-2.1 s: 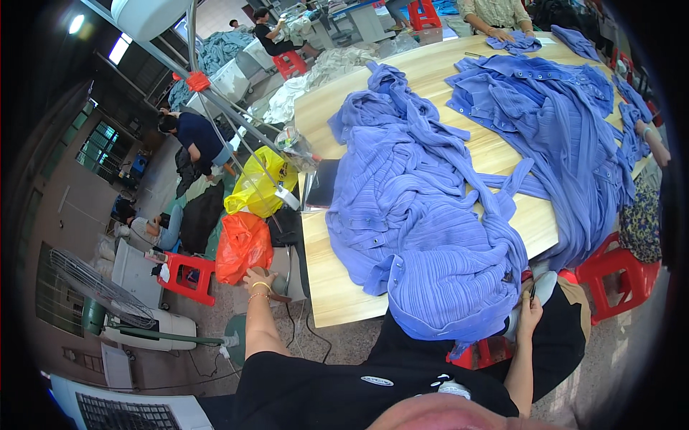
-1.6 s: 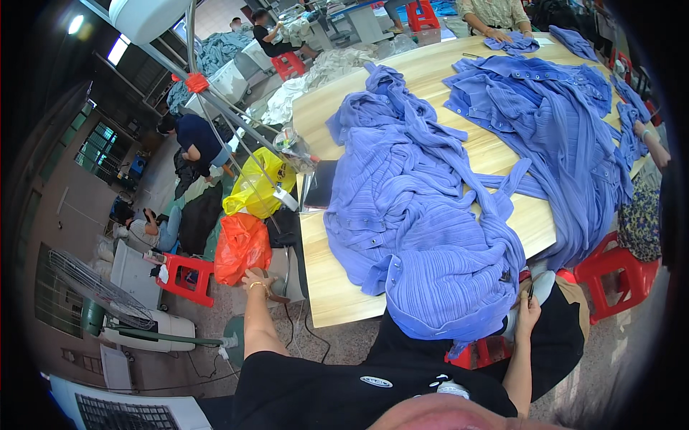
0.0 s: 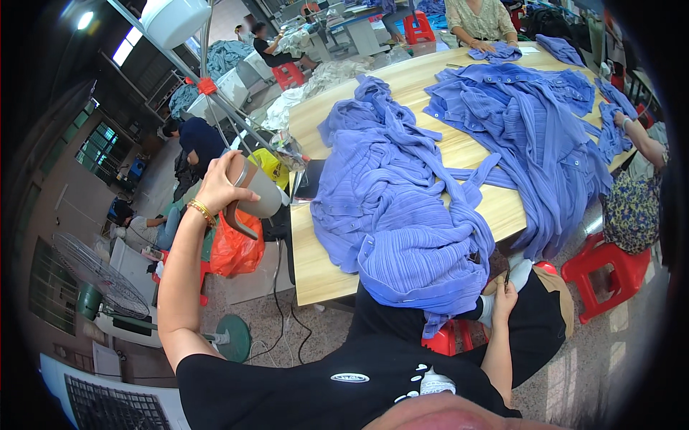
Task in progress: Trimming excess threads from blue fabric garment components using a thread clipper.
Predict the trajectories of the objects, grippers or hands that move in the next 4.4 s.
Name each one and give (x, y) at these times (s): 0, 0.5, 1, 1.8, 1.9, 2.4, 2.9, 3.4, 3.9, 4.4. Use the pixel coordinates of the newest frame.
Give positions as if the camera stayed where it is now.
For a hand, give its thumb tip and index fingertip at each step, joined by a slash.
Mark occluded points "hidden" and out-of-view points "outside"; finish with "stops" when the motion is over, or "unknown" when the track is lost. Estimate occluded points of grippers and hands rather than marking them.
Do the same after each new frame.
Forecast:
grey mug with brown lid and handle: (256, 191) (258, 212) (270, 214) (309, 242) (310, 241) (284, 235) (251, 263) (257, 271) stops
black thread clipper: (507, 277) (507, 277) (507, 277) (504, 280) (505, 279) (510, 281) (514, 277) (514, 283) (520, 289) (493, 279)
blue ribbed garment: (422, 267) (422, 267) (422, 267) (422, 267) (422, 267) (422, 267) (422, 267) (422, 267) (422, 267) (417, 284)
left hand: (254, 200)/(237, 152) (258, 218)/(239, 173) (273, 224)/(256, 180) (308, 253)/(295, 208) (308, 254)/(295, 208) (285, 245)/(264, 206) (249, 261)/(230, 241) (256, 264)/(233, 247) (261, 260)/(234, 244) (376, 287)/(383, 271)

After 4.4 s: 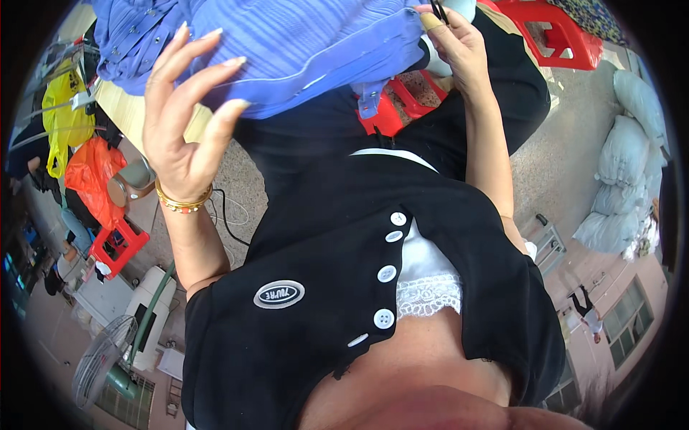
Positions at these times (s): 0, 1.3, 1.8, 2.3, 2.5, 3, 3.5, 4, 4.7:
black thread clipper: (439, 13) hidden (392, 38) (455, 37) (542, 56) outside outside outside outside
blue ribbed garment: (312, 48) (310, 39) (282, 43) (303, 14) (331, 14) (324, 7) (318, 20) (318, 11) outside
left hand: (241, 97)/(234, 62) (214, 62)/(196, 63) (183, 86)/(189, 80) (196, 84)/(191, 85) (240, 101)/(227, 84) (196, 70)/(199, 59) (181, 85)/(188, 74) (166, 87)/(176, 77) (175, 98)/(181, 61)
right hand: (429, 22)/(419, 8) (454, 7)/outside (361, 51)/(356, 7) (417, 39)/(429, 34) (512, 44)/(523, 47) outside outside outside outside

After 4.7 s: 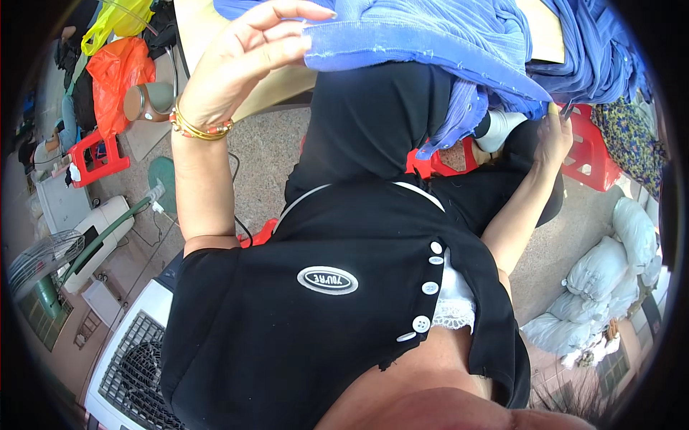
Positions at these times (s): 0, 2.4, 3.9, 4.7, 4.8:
grey mug with brown lid and handle: (149, 101) (149, 101) (116, 105) hidden hidden
black thread clipper: (566, 111) (606, 203) (543, 129) (547, 135) (549, 141)
blue ribbed garment: (431, 38) hidden (620, 54) stops
right hand: (553, 104)/(553, 106) (596, 188)/(609, 175) (535, 127)/(533, 118) (542, 132)/(533, 124) (545, 137)/(536, 126)

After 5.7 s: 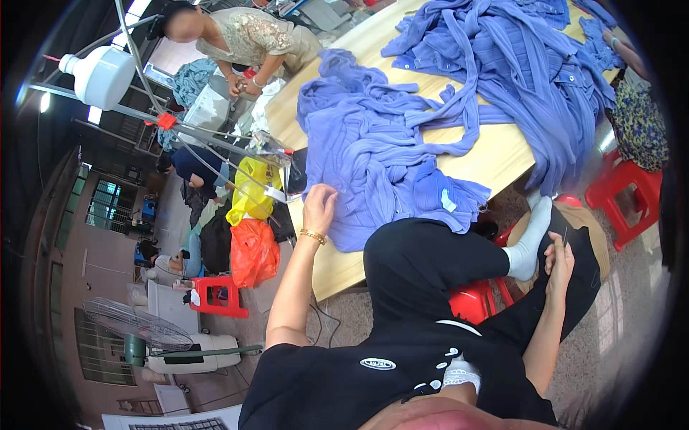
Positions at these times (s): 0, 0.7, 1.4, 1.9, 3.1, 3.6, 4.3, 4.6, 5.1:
black thread clipper: (565, 236) (568, 241) (524, 244) (495, 203) (564, 221) (470, 241) (453, 231) (457, 245) (453, 263)
blue ribbed garment with metal hooks: (377, 183) (384, 178) (405, 186) (419, 179) (437, 213) (430, 212) (424, 212) (407, 233) (414, 241)
left hand: (335, 197)/(331, 191) (321, 161)/(325, 152) (364, 221)/(367, 204) (392, 181)/(403, 146) (365, 217)/(362, 197) (400, 237)/(399, 216) (404, 230)/(403, 226) (362, 254)/(359, 248) (358, 262)/(353, 250)
right hand: (559, 238)/(552, 234) (559, 241)/(554, 236) (508, 254)/(511, 237) (478, 212)/(480, 207) (554, 226)/(554, 217) (452, 253)/(451, 230) (434, 247)/(434, 229) (436, 250)/(437, 241) (440, 269)/(432, 256)

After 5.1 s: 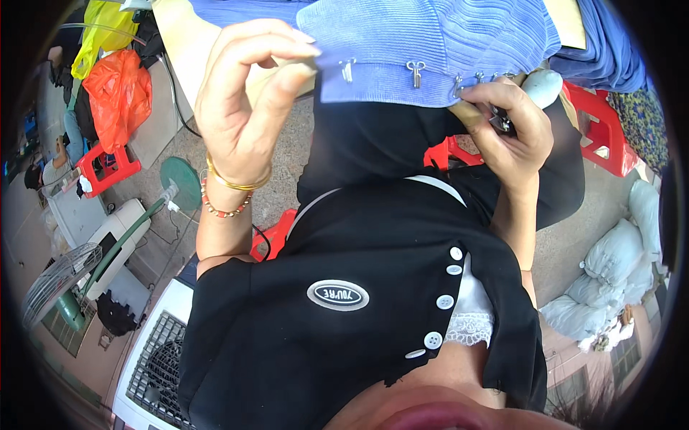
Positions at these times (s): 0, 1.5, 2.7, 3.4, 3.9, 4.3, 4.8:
black thread clipper: (500, 120) (466, 85) (429, 80) (488, 78) (514, 118) (494, 126) (490, 122)
blue ribbed garment with metal hooks: (415, 48) (413, 40) (375, 25) outside (430, 19) (418, 38) (418, 38)
left hand: (311, 77)/(300, 50) (381, 68)/(393, 57) (372, 62)/(368, 54) (386, 54)/(365, 40) (321, 69)/(306, 65) (286, 99)/(274, 96) (412, 84)/(434, 53)
right hand: (462, 113)/(465, 92) (455, 101)/(465, 36) (449, 102)/(436, 56) (480, 87)/(494, 51) (497, 125)/(520, 95) (478, 132)/(495, 102) (477, 132)/(494, 104)

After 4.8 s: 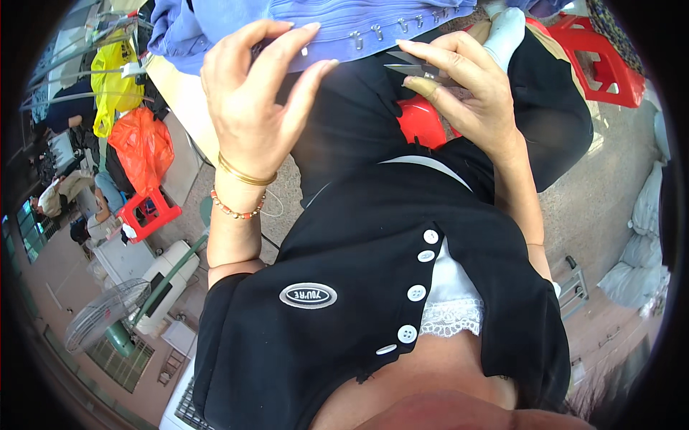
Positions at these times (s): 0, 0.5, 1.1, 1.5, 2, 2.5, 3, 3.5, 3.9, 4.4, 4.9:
black thread clipper: (418, 68) (410, 65) (408, 67) (416, 77) (438, 75) (447, 69) (451, 78) (450, 77) (456, 79) (444, 75) (467, 56)
blue ribbed garment with metal hooks: (334, 19) (317, 12) (302, 33) (317, 24) (312, 49) (307, 58) (316, 30) (340, 7) (330, 18) (332, 29) (322, 22)
left hand: (321, 65)/(312, 33) (318, 42)/(315, 34) (283, 78)/(259, 77) (289, 101)/(259, 88) (226, 117)/(208, 113) (224, 109)/(222, 97) (339, 92)/(347, 81) (362, 76)/(379, 69) (343, 89)/(366, 78) (328, 90)/(321, 79) (266, 108)/(263, 99)
right hand: (416, 84)/(406, 48) (406, 80)/(398, 45) (405, 81)/(395, 48) (410, 91)/(400, 58) (425, 90)/(417, 56) (434, 85)/(429, 48) (437, 89)/(435, 54) (435, 88)/(432, 57) (440, 90)/(438, 58) (433, 87)/(432, 51) (460, 70)/(459, 46)

